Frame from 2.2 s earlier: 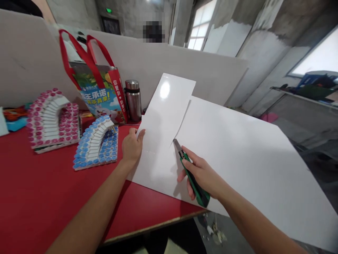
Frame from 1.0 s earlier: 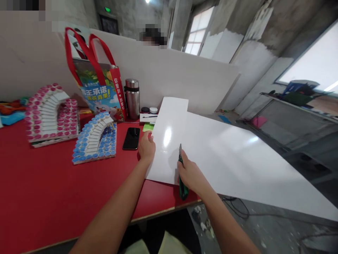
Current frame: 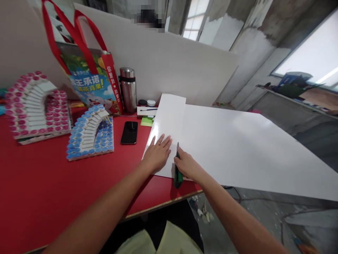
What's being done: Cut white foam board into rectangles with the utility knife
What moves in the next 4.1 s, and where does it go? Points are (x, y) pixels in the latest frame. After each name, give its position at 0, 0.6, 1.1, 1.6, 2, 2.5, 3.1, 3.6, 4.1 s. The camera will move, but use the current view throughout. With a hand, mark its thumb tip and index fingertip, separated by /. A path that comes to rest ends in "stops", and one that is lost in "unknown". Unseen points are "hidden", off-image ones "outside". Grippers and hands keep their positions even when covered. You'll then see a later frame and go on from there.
green utility knife: (178, 165) (178, 181) (177, 199) (176, 218) (173, 246) (225, 195) (209, 182) (337, 116) hidden
large white foam board sheet: (243, 148) (243, 148) (243, 148) (243, 148) (243, 148) (243, 148) (251, 157) (267, 131) hidden
left hand: (170, 150)/(173, 140) (170, 150)/(173, 140) (170, 150)/(173, 140) (169, 150)/(172, 140) (169, 150)/(171, 140) (169, 150)/(170, 140) (168, 150)/(169, 140) stops
right hand: (176, 158)/(176, 151) (175, 172)/(175, 159) (172, 185)/(175, 166) (171, 203)/(176, 178) (168, 221)/(172, 191) (221, 208)/(216, 187) (227, 187)/(220, 182) (309, 126)/(329, 130) unknown

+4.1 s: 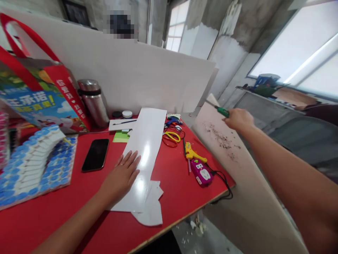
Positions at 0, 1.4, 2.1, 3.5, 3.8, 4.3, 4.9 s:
green utility knife: hidden (214, 127) (241, 165) (219, 153) (229, 164) (241, 175) (225, 160)
large white foam board sheet: hidden (216, 144) (221, 141) (237, 180) (239, 190) (226, 170) (218, 161)
left hand: (139, 170)/(141, 157) (139, 172)/(144, 155) (139, 171)/(143, 156) (198, 146)/(199, 143) (163, 151)/(164, 145) (138, 164)/(143, 153) (128, 175)/(133, 162)

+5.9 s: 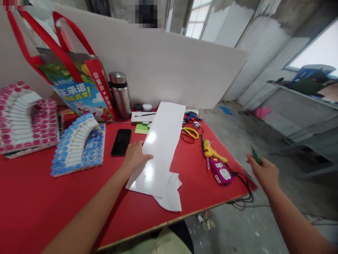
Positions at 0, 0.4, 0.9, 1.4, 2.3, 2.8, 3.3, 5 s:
green utility knife: (256, 156) (169, 190) (167, 195) (168, 199) (177, 154) (177, 152) (176, 150) (236, 132)
narrow white foam board strip: (162, 143) (169, 125) (173, 115) (174, 116) (171, 113) (163, 111) (162, 113) (210, 113)
white paper scraps: (171, 193) (168, 200) (168, 186) (170, 184) (189, 158) stops
left hand: (151, 155)/(145, 144) (145, 148)/(142, 147) (144, 147)/(142, 146) (144, 146)/(142, 145) (143, 145)/(140, 144) (140, 143)/(137, 142) (141, 143)/(137, 142) (130, 135)/(147, 146)
right hand: (246, 156)/(247, 162) (175, 195)/(169, 177) (175, 196)/(169, 186) (178, 196)/(169, 189) (166, 161)/(172, 165) unknown

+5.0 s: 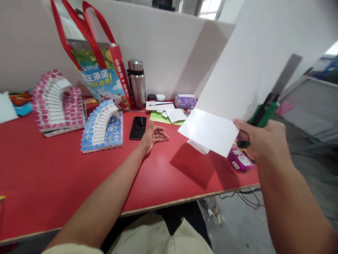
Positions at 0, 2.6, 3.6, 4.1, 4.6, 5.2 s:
green utility knife: (267, 107) (183, 136) (192, 131) stops
narrow white foam board strip: (248, 74) (121, 141) (137, 149) stops
right hand: (234, 120)/(247, 124) (180, 143)/(184, 140) (186, 135)/(189, 136) stops

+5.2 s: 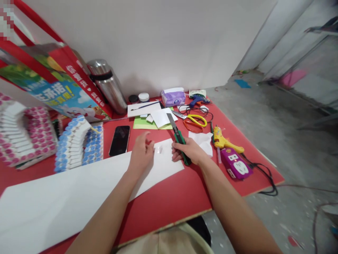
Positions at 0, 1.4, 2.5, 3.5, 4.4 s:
left hand: (153, 142)/(152, 138) (155, 148)/(154, 152) (155, 151)/(152, 151) (165, 149)/(161, 149) (162, 150)/(161, 146)
right hand: (171, 145)/(174, 146) (169, 148)/(179, 149) (174, 148)/(181, 149) (164, 150)/(168, 149) (167, 148)/(171, 148)

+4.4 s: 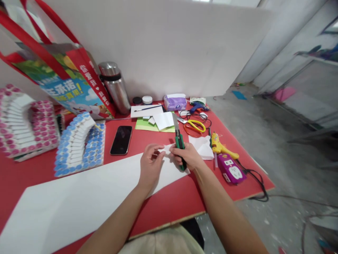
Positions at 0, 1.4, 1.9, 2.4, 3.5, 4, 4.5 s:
green utility knife: (179, 141) (245, 150) (221, 144) (155, 149) (158, 149) stops
stack of blue and white patterned pieces: (80, 145) (80, 145) (80, 145) hidden (8, 137) (8, 140) (5, 142)
left hand: (164, 151)/(163, 147) (159, 148)/(158, 145) (118, 143)/(111, 134) unknown
right hand: (169, 149)/(172, 150) (206, 156)/(208, 156) (211, 152)/(213, 152) (160, 152)/(159, 146) (163, 151)/(161, 147) stops

